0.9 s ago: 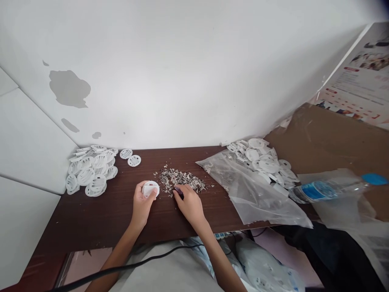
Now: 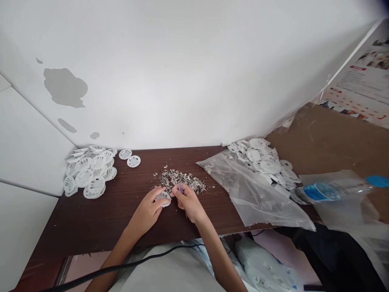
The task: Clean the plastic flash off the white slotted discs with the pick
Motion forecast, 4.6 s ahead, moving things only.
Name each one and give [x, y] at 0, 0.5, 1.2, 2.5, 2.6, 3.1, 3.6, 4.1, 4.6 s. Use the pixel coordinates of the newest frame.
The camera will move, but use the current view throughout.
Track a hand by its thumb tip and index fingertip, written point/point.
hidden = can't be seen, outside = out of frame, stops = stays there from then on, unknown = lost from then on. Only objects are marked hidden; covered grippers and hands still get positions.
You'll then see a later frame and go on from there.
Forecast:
white slotted plastic disc: [163, 199] [167, 201] [165, 201] [165, 205] [165, 205] [165, 202] [166, 203] [145, 187] [153, 193]
purple-handled metal pick: [181, 188] [178, 190] [173, 194] [170, 194] [170, 195] [172, 195] [171, 194] [170, 195] [162, 201]
left hand: [158, 203]/[170, 202] [159, 204]/[167, 203] [158, 204]/[167, 202] [160, 206]/[165, 199] [160, 206]/[165, 200] [160, 203]/[163, 195] [161, 203]/[167, 199] [148, 191]/[146, 185] [155, 195]/[154, 189]
right hand: [173, 187]/[175, 193] [169, 191]/[169, 191] [165, 193]/[163, 192] [167, 193]/[164, 198] [168, 192]/[164, 197] [169, 192]/[164, 197] [169, 191]/[164, 197] [171, 195]/[164, 196] [162, 204]/[161, 199]

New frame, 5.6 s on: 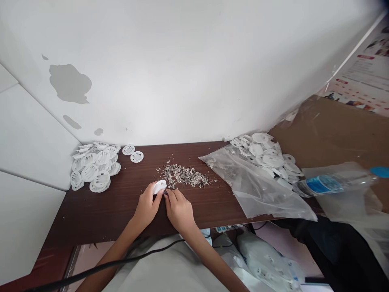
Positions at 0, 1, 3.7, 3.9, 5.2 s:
white slotted plastic disc: [160, 187] [155, 184] [162, 162] [162, 160] [162, 155]
purple-handled metal pick: [165, 192] [169, 193] hidden hidden [181, 166]
left hand: [161, 190]/[160, 183] [156, 187]/[156, 181] [162, 152]/[165, 160] [164, 153]/[164, 156] [162, 150]/[164, 152]
right hand: [167, 195]/[165, 191] [167, 193]/[165, 192] [167, 165]/[166, 164] [176, 162]/[169, 158] [178, 166]/[175, 165]

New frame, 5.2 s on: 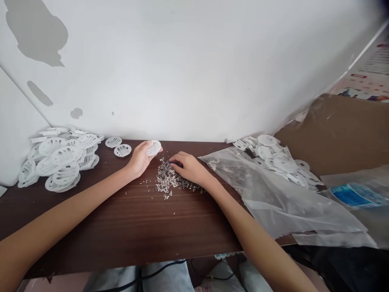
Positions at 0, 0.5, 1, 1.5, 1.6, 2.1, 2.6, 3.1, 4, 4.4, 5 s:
white slotted plastic disc: [153, 148] [156, 150] [153, 148] [151, 146] [152, 147] [152, 147] [153, 148] [155, 149] [160, 154] stops
left hand: [154, 141]/[157, 144] [155, 142]/[158, 145] [152, 141]/[154, 144] [151, 140]/[154, 143] [151, 140]/[154, 143] [151, 141]/[155, 143] [152, 141]/[156, 144] [153, 142]/[154, 143] [158, 146]/[158, 147] stops
right hand: [173, 164]/[169, 163] [170, 168]/[171, 157] [165, 179]/[163, 155] [154, 196]/[154, 167] [153, 200]/[152, 169] [155, 197]/[151, 168] [170, 170]/[162, 172] [169, 176]/[165, 176] [170, 176]/[169, 178] [169, 174]/[166, 179] [171, 177]/[167, 178]

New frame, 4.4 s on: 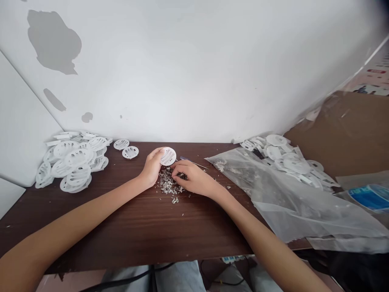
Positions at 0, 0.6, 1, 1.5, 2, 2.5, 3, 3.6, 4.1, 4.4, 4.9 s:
white slotted plastic disc: [168, 157] [167, 156] [167, 157] [168, 157] [170, 159] [174, 163] [175, 163] [176, 163] [177, 165] stops
left hand: [166, 149]/[168, 149] [165, 150]/[167, 148] [166, 150]/[167, 149] [166, 150]/[167, 147] [170, 153]/[171, 152] [175, 155]/[174, 155] [174, 156]/[174, 155] [176, 157]/[174, 155] stops
right hand: [175, 176]/[173, 180] [178, 178]/[174, 179] [174, 178]/[174, 179] [176, 172]/[178, 176] [184, 158]/[185, 161] [180, 159]/[180, 163] [182, 158]/[183, 162] [183, 158]/[184, 159] [182, 158]/[182, 160] stops

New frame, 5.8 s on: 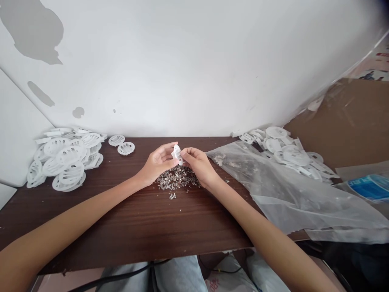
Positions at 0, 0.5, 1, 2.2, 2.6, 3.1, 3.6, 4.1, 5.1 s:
white slotted plastic disc: [177, 155] [176, 155] [175, 153] [163, 145] [160, 142] [166, 148] [156, 141] [151, 142] [160, 142]
left hand: [179, 161]/[178, 144] [178, 161]/[178, 144] [174, 157]/[175, 142] [162, 144]/[161, 141] [152, 137]/[159, 141] [165, 145]/[166, 144] [151, 138]/[155, 140] [144, 138]/[151, 140] [160, 139]/[161, 137]
right hand: [179, 151]/[181, 157] [178, 153]/[181, 157] [180, 152]/[181, 154] [187, 157]/[182, 157] [184, 160]/[180, 160] [181, 160]/[179, 163] [181, 159]/[180, 161] [184, 154]/[182, 156] [183, 155]/[181, 156]

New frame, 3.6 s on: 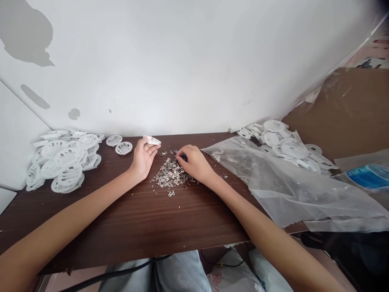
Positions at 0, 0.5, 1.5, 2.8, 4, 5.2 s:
white slotted plastic disc: [153, 140] [148, 141] [157, 140] [155, 146] [164, 158] [168, 156]
left hand: [148, 137]/[152, 139] [141, 137]/[148, 139] [156, 138]/[158, 136] [152, 144]/[154, 148] [162, 158]/[161, 157] [172, 163]/[171, 148]
right hand: [179, 157]/[178, 159] [181, 152]/[180, 153] [180, 153]/[179, 154] [182, 151]/[181, 151] [184, 149]/[182, 149] [172, 155]/[171, 154]

